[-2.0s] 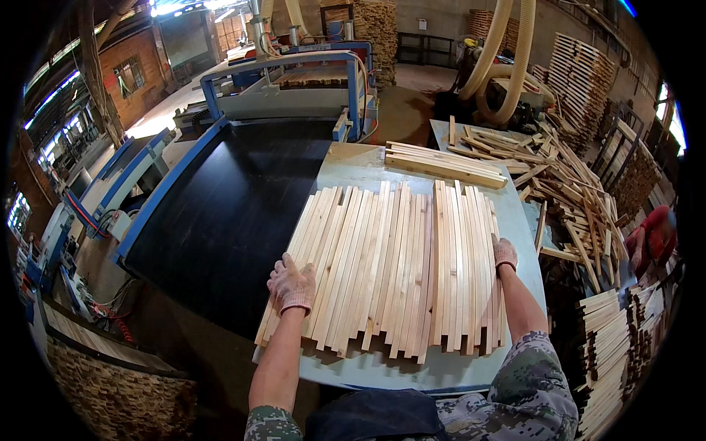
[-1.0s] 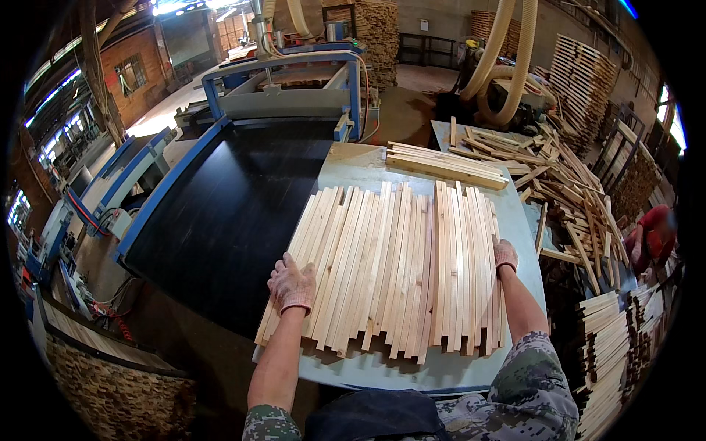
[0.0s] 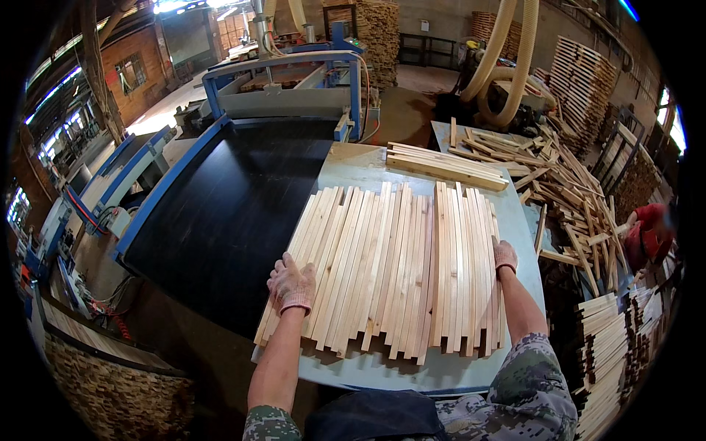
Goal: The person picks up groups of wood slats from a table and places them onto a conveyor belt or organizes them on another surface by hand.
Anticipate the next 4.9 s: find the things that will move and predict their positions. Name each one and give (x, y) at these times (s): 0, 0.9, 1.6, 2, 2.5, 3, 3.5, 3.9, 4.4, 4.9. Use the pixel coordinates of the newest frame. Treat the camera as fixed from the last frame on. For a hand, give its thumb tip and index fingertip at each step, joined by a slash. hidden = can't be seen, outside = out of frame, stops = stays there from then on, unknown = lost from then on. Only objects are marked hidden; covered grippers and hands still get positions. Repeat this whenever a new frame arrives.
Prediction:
small bundle of wood slats: (466, 267) (466, 267) (466, 267) (466, 267) (466, 267) (466, 267) (465, 268) (428, 268) (249, 257) (208, 253)
left hand: (309, 266)/(283, 257) (309, 266)/(283, 256) (309, 266)/(283, 257) (310, 266)/(283, 256) (306, 266)/(281, 255) (415, 261)/(398, 250) (458, 275)/(439, 262) (416, 280)/(397, 258) (232, 266)/(230, 248) (188, 252)/(180, 247)
right hand: (492, 236)/(498, 247) (492, 236)/(498, 247) (492, 235)/(498, 247) (491, 236)/(498, 247) (491, 237)/(496, 248) (490, 252)/(491, 253) (481, 265)/(487, 278) (450, 269)/(463, 279) (266, 263)/(285, 272) (213, 258)/(229, 262)

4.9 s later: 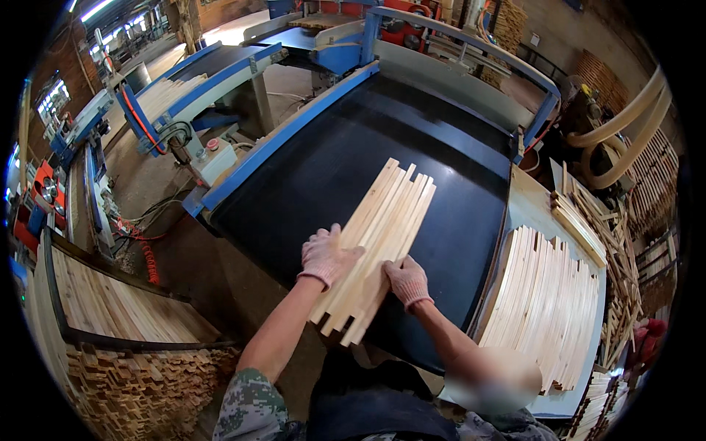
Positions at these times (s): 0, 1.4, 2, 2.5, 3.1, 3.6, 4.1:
small bundle of wood slats: (373, 249) (277, 164) stops
wide row of wood slats: (543, 309) (543, 309) (531, 317) (489, 294) (398, 242) (393, 239) (386, 234)
left hand: (358, 249)/(335, 231) (455, 315)/(453, 294) (487, 326)/(488, 295) (429, 287)/(418, 255) (309, 212)/(284, 191) (286, 200)/(266, 179) (218, 171)/(196, 151)
right hand: (386, 261)/(395, 265) (568, 273)/(573, 272) (586, 333)/(579, 344) (557, 321)/(555, 334) (474, 279)/(476, 291) (486, 286)/(496, 283) (498, 309)/(518, 299)

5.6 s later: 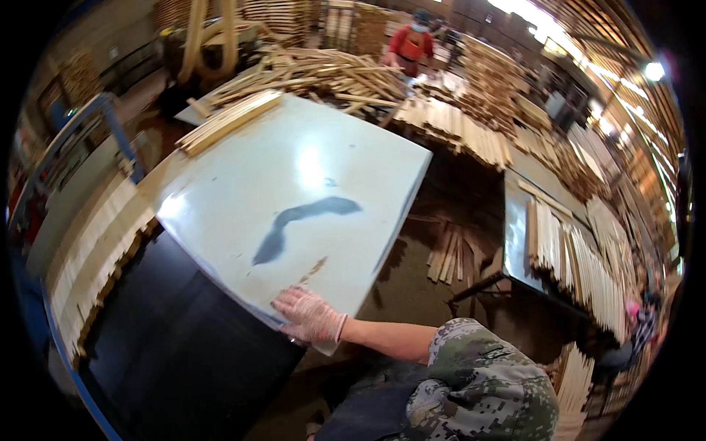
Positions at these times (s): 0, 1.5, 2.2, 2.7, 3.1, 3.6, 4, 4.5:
left hand: (316, 408)/(316, 411) (387, 302)/(375, 304) (421, 244)/(411, 250) (408, 198)/(404, 205) (403, 174)/(401, 176) (407, 136)/(402, 150) (413, 149)/(409, 151) (409, 138)/(408, 150)
right hand: (284, 327)/(276, 300) (455, 355)/(452, 357) (464, 291)/(463, 293) (469, 235)/(468, 242) (465, 177)/(461, 181) (462, 160)/(457, 170) (462, 162)/(454, 166) (458, 166)/(452, 170)

